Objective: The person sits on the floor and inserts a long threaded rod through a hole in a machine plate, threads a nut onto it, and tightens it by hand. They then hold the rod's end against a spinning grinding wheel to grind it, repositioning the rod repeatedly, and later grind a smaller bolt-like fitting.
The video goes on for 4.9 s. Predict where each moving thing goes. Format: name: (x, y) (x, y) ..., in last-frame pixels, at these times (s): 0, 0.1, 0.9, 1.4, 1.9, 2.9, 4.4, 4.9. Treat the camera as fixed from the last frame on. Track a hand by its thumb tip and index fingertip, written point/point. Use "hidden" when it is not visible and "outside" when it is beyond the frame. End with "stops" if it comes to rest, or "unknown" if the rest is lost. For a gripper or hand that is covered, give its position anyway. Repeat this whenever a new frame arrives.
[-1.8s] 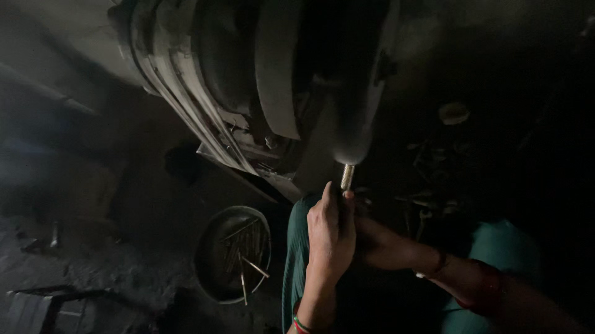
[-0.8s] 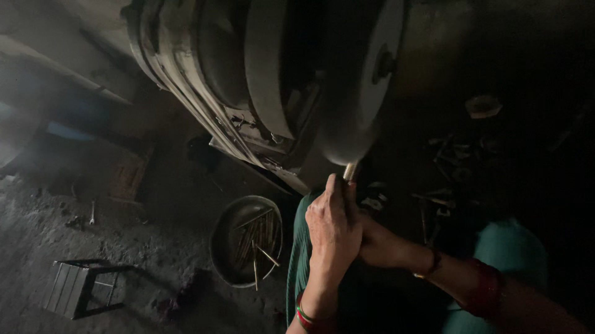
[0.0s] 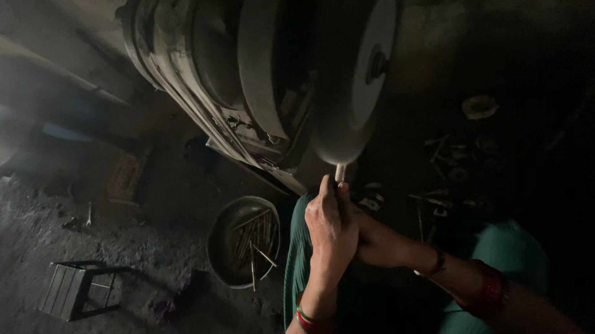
threaded brass rod: (339, 201) (339, 201) (343, 201) (344, 201) (344, 201) (346, 201) (352, 198) (355, 195)
left hand: (344, 186)/(339, 182) (344, 188)/(333, 173) (346, 185)/(341, 180) (348, 184)/(346, 183) (349, 184)/(345, 183) (352, 184)/(346, 177) (356, 179)/(357, 182) (356, 175)/(361, 180)
right hand: (339, 241)/(321, 198) (340, 240)/(318, 204) (349, 247)/(327, 223) (345, 246)/(327, 221) (348, 246)/(326, 232) (349, 246)/(332, 231) (355, 241)/(334, 208) (365, 237)/(346, 224)

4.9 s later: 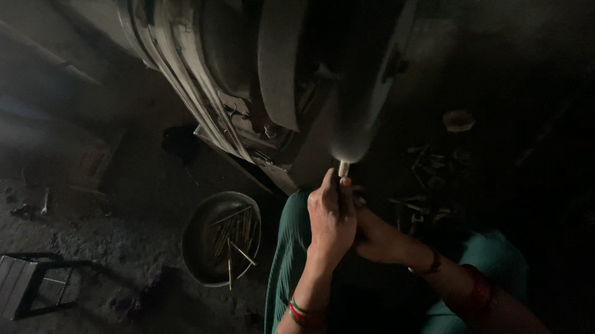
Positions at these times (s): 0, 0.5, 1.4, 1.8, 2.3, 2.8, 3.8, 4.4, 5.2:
threaded brass rod: (341, 197) (350, 198) (351, 196) (382, 214) (397, 236) (403, 255) (467, 183) (457, 170) (448, 173)
left hand: (345, 176)/(349, 182) (357, 180)/(357, 184) (355, 179)/(354, 182) (378, 212)/(396, 215) (351, 209)/(381, 231) (362, 224)/(388, 241) (490, 193)/(516, 179) (486, 180)/(496, 160) (478, 179)/(483, 164)
right hand: (347, 239)/(330, 225) (346, 238)/(335, 200) (356, 237)/(342, 213) (467, 234)/(464, 200) (542, 294)/(552, 262) (540, 301)/(560, 269) (564, 216)/(573, 204) (539, 195)/(558, 174) (524, 193)/(540, 178)

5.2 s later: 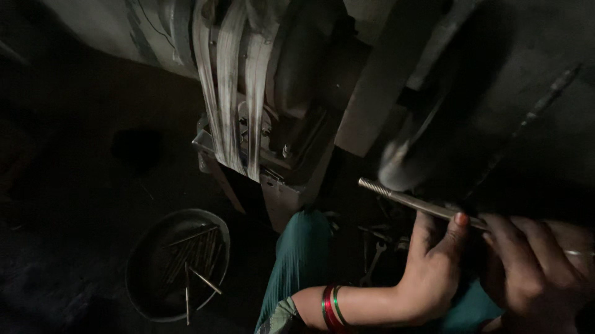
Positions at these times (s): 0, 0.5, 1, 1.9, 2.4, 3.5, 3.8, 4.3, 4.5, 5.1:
left hand: (458, 216)/(459, 203) (451, 208)/(452, 191) (446, 206)/(455, 210) (442, 201)/(448, 203) (446, 204)/(450, 202) (460, 213)/(455, 196) (455, 216)/(448, 198) (463, 217)/(452, 193) (462, 219)/(451, 193) (459, 220)/(431, 186)
right hand: (492, 230)/(502, 218) (483, 224)/(491, 215) (484, 221)/(494, 220) (493, 228)/(485, 216) (497, 229)/(489, 220) (492, 226)/(484, 218) (493, 230)/(484, 219) (495, 223)/(491, 219) (494, 225)/(490, 220) (497, 227)/(482, 212)

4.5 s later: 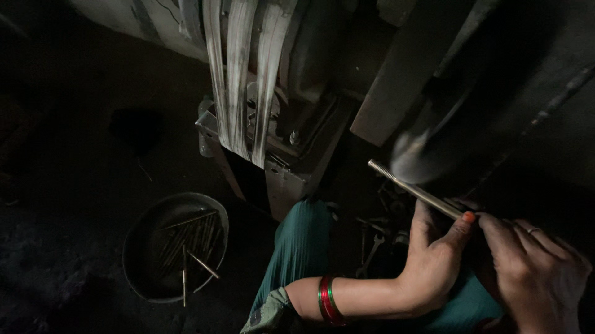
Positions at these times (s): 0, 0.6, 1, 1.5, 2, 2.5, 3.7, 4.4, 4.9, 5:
threaded brass rod: (429, 199) (426, 196) (429, 198) (431, 196) (434, 200) (436, 202) (456, 234) (402, 234) (398, 188) (404, 192)
left hand: (466, 216)/(456, 189) (462, 217)/(436, 181) (470, 218)/(458, 188) (472, 217)/(460, 188) (473, 226)/(466, 197) (478, 222)/(473, 205) (448, 250)/(443, 231) (315, 244)/(312, 209) (300, 158)/(296, 134) (304, 160)/(289, 123)
right hand: (496, 224)/(493, 219) (499, 225)/(485, 210) (499, 231)/(495, 223) (500, 231)/(497, 218) (503, 244)/(496, 221) (513, 248)/(501, 226) (532, 247)/(550, 214) (511, 230)/(505, 233) (467, 214)/(477, 207) (473, 229)/(478, 215)

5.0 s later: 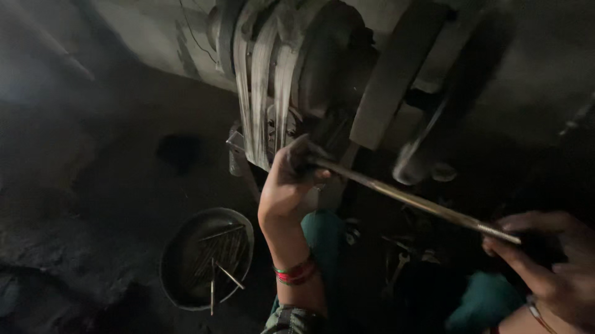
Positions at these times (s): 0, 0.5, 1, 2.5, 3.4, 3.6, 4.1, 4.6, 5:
threaded brass rod: (420, 203) (445, 219) (451, 222) (445, 221) (429, 232) (439, 228) (432, 211) (451, 224) (434, 213)
left hand: (323, 174)/(308, 141) (349, 185)/(347, 171) (363, 184)/(362, 174) (364, 173)/(357, 178) (347, 187)/(337, 161) (362, 182)/(357, 153) (357, 172)/(359, 161) (373, 191)/(369, 162) (355, 182)/(348, 155)
right hand: (496, 241)/(501, 226) (496, 249)/(500, 234) (482, 250)/(487, 245) (478, 242)/(489, 240) (455, 265)/(482, 254) (465, 255)/(486, 251) (450, 231)/(468, 217) (488, 247)/(501, 238) (456, 230)/(476, 221)

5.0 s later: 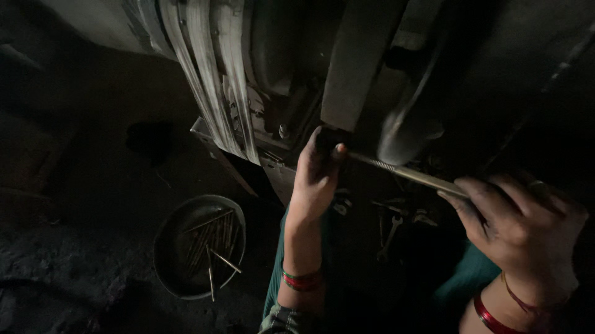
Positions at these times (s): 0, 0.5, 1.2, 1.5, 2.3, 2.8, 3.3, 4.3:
threaded brass rod: (424, 178) (437, 183) (433, 178) (432, 180) (436, 184) (416, 174) (419, 176) (436, 180)
left hand: (341, 154)/(330, 126) (360, 146)/(362, 127) (355, 144)/(356, 137) (357, 145)/(357, 134) (357, 145)/(356, 130) (333, 143)/(320, 125) (335, 142)/(318, 122) (363, 135)/(363, 128)
right hand: (447, 193)/(466, 182) (461, 199)/(484, 189) (458, 192)/(477, 186) (461, 199)/(483, 188) (463, 205)/(481, 194) (436, 189)/(452, 177) (443, 190)/(460, 184) (463, 196)/(485, 192)

